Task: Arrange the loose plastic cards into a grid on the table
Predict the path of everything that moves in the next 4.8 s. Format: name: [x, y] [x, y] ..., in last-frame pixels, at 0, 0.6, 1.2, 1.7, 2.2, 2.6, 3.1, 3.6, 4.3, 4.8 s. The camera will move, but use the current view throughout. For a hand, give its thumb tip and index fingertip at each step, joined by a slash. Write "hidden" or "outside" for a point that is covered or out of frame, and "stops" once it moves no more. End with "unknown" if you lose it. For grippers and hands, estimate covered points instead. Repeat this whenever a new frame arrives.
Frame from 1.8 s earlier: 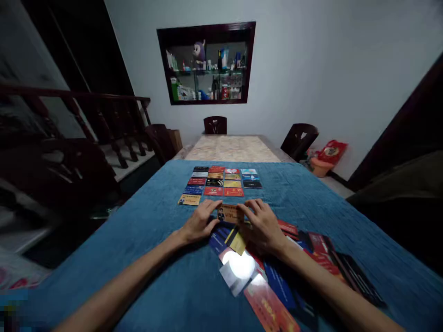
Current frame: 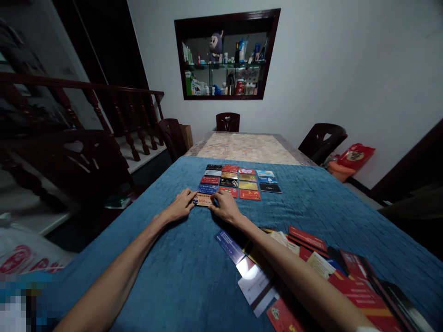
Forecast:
left hand: [194, 203]/[201, 197] [194, 202]/[201, 197] [194, 201]/[199, 198] [195, 200]/[199, 198] [201, 200]/[204, 199] [221, 212]/[225, 210] [255, 238]/[251, 239] [251, 246]/[252, 246] [255, 251]/[252, 247] [253, 251]/[252, 248]
right hand: [210, 206]/[211, 202] [209, 204]/[210, 202] [209, 204]/[210, 201] [218, 203]/[214, 198] [244, 209]/[238, 208] [260, 224]/[254, 225] [271, 246]/[252, 236] [269, 262]/[255, 241] [266, 259]/[259, 249] [266, 248]/[257, 243]

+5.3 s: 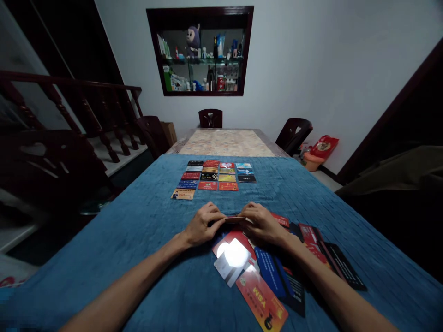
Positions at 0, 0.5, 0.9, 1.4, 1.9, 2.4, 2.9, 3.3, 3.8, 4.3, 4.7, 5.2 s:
gold card: [234, 218] [232, 213] [236, 211] [237, 209] [236, 208] [238, 216] [240, 217] [239, 212] [244, 205] [247, 189] [248, 181] [250, 186]
left hand: [224, 219]/[229, 223] [218, 215]/[224, 213] [221, 215]/[224, 215] [223, 216]/[228, 214] [218, 210]/[221, 202] [222, 219]/[233, 206] [227, 218]/[235, 207] [227, 218]/[234, 203] [233, 212]/[240, 196] [239, 196]/[244, 186] [241, 187]/[242, 183] [243, 190]/[242, 188]
right hand: [241, 223]/[235, 221] [240, 215]/[237, 214] [237, 220]/[236, 221] [242, 215]/[233, 215] [246, 209]/[240, 209] [247, 215]/[240, 213] [247, 215]/[239, 214] [245, 223]/[239, 205] [251, 214]/[246, 200] [255, 198]/[248, 185] [257, 187]/[251, 178] [256, 190]/[252, 184]

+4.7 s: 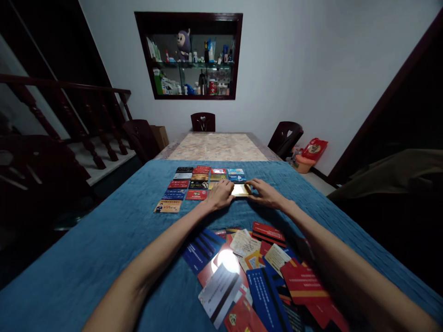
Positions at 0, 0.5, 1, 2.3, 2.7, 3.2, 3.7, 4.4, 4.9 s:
left hand: [233, 196]/[233, 192] [235, 200]/[234, 197] [236, 200]/[235, 198] [238, 213]/[233, 203] [219, 219]/[223, 212] [192, 241]/[202, 233] [183, 264]/[201, 244] [184, 263]/[195, 245] [187, 260]/[196, 248]
right hand: [249, 196]/[244, 187] [249, 199]/[245, 192] [248, 199]/[245, 196] [249, 209]/[249, 196] [249, 215]/[246, 206] [215, 244]/[214, 234] [191, 275]/[201, 246] [192, 277]/[200, 247] [194, 265]/[203, 250]

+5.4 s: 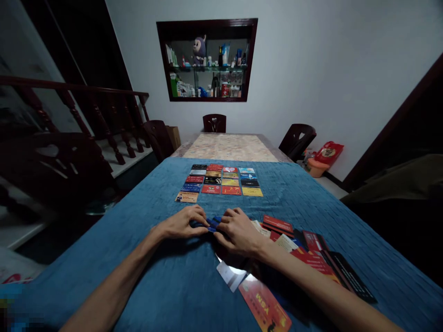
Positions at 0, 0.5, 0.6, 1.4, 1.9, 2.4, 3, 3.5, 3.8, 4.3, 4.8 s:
dark blue card: [213, 226] [212, 220] [213, 219] [213, 214] [214, 210] [215, 210] [215, 208] [217, 212] [214, 210] [196, 190] [192, 186]
left hand: [208, 231]/[211, 231] [206, 218]/[209, 222] [204, 217]/[209, 219] [207, 215]/[214, 217] [211, 211]/[217, 212] [212, 211]/[213, 210] [205, 211]/[211, 195] [206, 216]/[215, 201] [206, 215]/[211, 199] [191, 197]/[195, 185] [185, 192]/[187, 185]
right hand: [214, 234]/[220, 236] [222, 226]/[221, 227] [225, 225]/[222, 226] [222, 213]/[219, 215] [222, 217]/[219, 212] [224, 216]/[221, 218] [228, 211]/[221, 209] [232, 213]/[222, 209] [226, 212]/[218, 201] [207, 198]/[204, 185] [198, 192]/[199, 184]

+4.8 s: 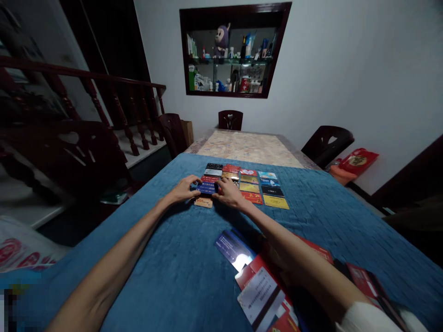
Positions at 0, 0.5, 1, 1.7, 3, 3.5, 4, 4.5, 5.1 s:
silver card: [262, 299] [262, 299] [262, 299] [262, 299] [262, 299] [262, 299] [265, 286] [260, 267] [254, 254]
left hand: [199, 192]/[201, 185] [198, 191]/[202, 188] [198, 192]/[202, 189] [198, 191]/[202, 190] [222, 201]/[224, 203] [262, 262]/[262, 261] [264, 291]/[258, 266] [257, 264]/[251, 256] [250, 270]/[255, 255]
right hand: [213, 195]/[214, 185] [212, 195]/[213, 188] [212, 194]/[213, 190] [211, 194]/[213, 190] [247, 209]/[245, 209] [265, 227]/[263, 227] [266, 245]/[263, 244] [266, 272]/[257, 252] [262, 260]/[256, 246]

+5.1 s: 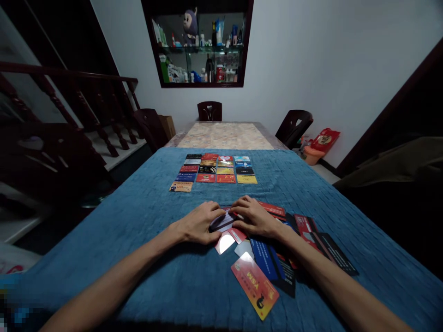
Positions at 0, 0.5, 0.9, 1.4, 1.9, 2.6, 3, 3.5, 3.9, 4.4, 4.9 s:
silver card: [223, 220] [224, 216] [223, 209] [224, 206] [222, 205] [221, 204] [219, 200] [204, 180] [193, 167] [190, 159] [191, 160]
left hand: [221, 233]/[225, 222] [215, 222]/[221, 223] [210, 208]/[219, 208] [209, 208]/[220, 201] [210, 203]/[218, 198] [210, 207]/[217, 194] [209, 208]/[216, 190] [197, 190]/[202, 175] [187, 174]/[191, 164] [184, 164]/[187, 159] [185, 165]/[188, 160]
right hand: [231, 224]/[227, 216] [233, 217]/[227, 215] [235, 209]/[233, 213] [237, 208]/[228, 200] [231, 209]/[227, 198] [233, 207]/[226, 194] [230, 205]/[226, 193] [216, 187]/[209, 174] [206, 172]/[200, 163] [199, 164]/[197, 158] [198, 165]/[199, 161]

